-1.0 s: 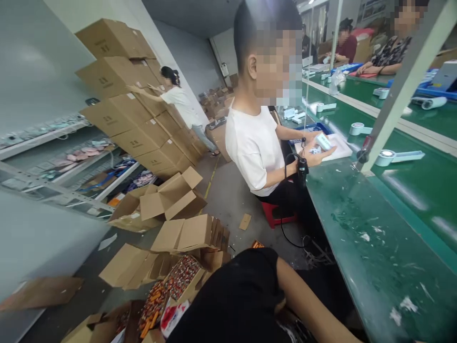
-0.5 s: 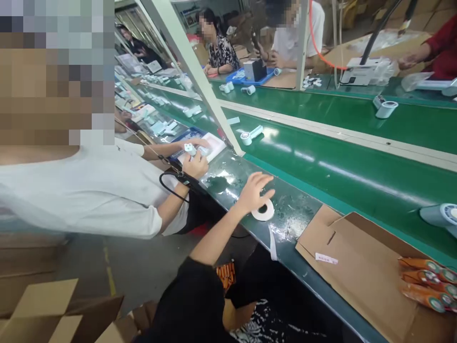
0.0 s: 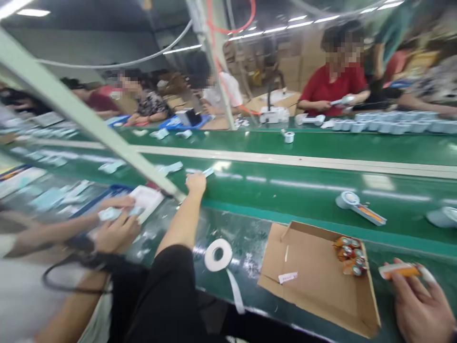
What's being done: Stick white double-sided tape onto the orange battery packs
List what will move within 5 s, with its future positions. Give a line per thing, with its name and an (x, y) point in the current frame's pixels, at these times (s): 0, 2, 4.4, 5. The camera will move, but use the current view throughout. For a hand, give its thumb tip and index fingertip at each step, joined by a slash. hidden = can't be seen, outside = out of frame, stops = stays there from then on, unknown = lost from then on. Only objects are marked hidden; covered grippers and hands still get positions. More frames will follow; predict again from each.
white double-sided tape roll: (218, 254) hidden (248, 289) (232, 286)
orange battery pack: (401, 272) (315, 216) (329, 223) (329, 223)
light blue handheld fan housing: (203, 175) (301, 203) (320, 212) (320, 212)
left hand: (208, 179)/(206, 176) (291, 197)/(294, 189) (254, 288)/(266, 287) (239, 289)/(242, 279)
right hand: (397, 270)/(408, 266) (363, 220)/(369, 214) outside (345, 277)/(354, 280)

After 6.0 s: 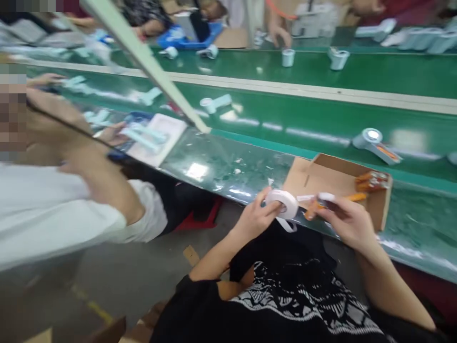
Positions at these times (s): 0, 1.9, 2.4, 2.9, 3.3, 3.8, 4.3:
white double-sided tape roll: (281, 204) (244, 176) (241, 177) (241, 177) (241, 177) (241, 177) hidden
orange battery pack: (314, 208) (403, 229) (379, 208) (446, 174) (342, 119) (330, 131) (330, 134)
light blue handheld fan housing: (216, 103) (216, 103) (271, 117) (327, 132) (320, 129) (324, 128) (318, 126)
left hand: (273, 209)/(283, 207) (238, 168)/(239, 158) unknown
right hand: (319, 209)/(314, 201) (389, 220)/(409, 203) (351, 216)/(358, 206) (379, 179)/(384, 162) (334, 127)/(336, 121) (318, 124)/(320, 133) (330, 126)/(332, 128)

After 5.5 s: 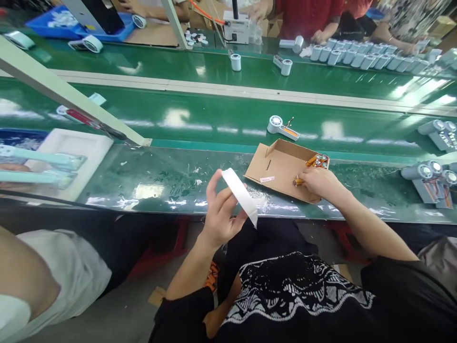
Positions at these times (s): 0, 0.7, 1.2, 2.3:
white double-sided tape roll: (239, 194) (267, 198) (270, 200) (216, 194)
orange battery pack: (300, 180) (288, 187) (287, 194) (272, 214)
left hand: (247, 206)/(247, 193) (252, 210)/(270, 203) (261, 211)/(272, 205) (262, 217)/(258, 205)
right hand: (305, 180)/(303, 181) (285, 198)/(278, 189) (284, 202)/(285, 200) (268, 224)/(267, 217)

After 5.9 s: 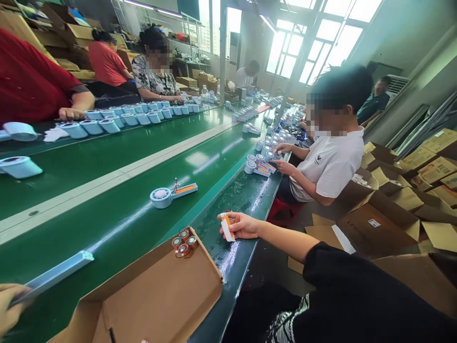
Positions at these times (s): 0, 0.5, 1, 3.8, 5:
orange battery pack: (228, 228) (227, 228) (200, 212) (128, 227) (128, 227)
right hand: (229, 230)/(217, 219) (229, 230)/(217, 219) (193, 220)/(192, 202) (165, 264)/(146, 262) outside

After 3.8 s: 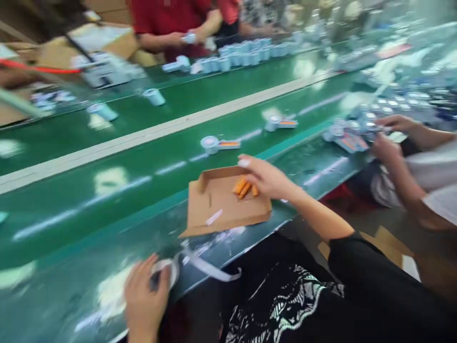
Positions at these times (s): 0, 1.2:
white double-sided tape roll: (164, 274) (116, 317)
left hand: (169, 268)/(172, 246) (132, 325)/(126, 310)
right hand: (241, 179)/(232, 171) (227, 224)/(224, 220)

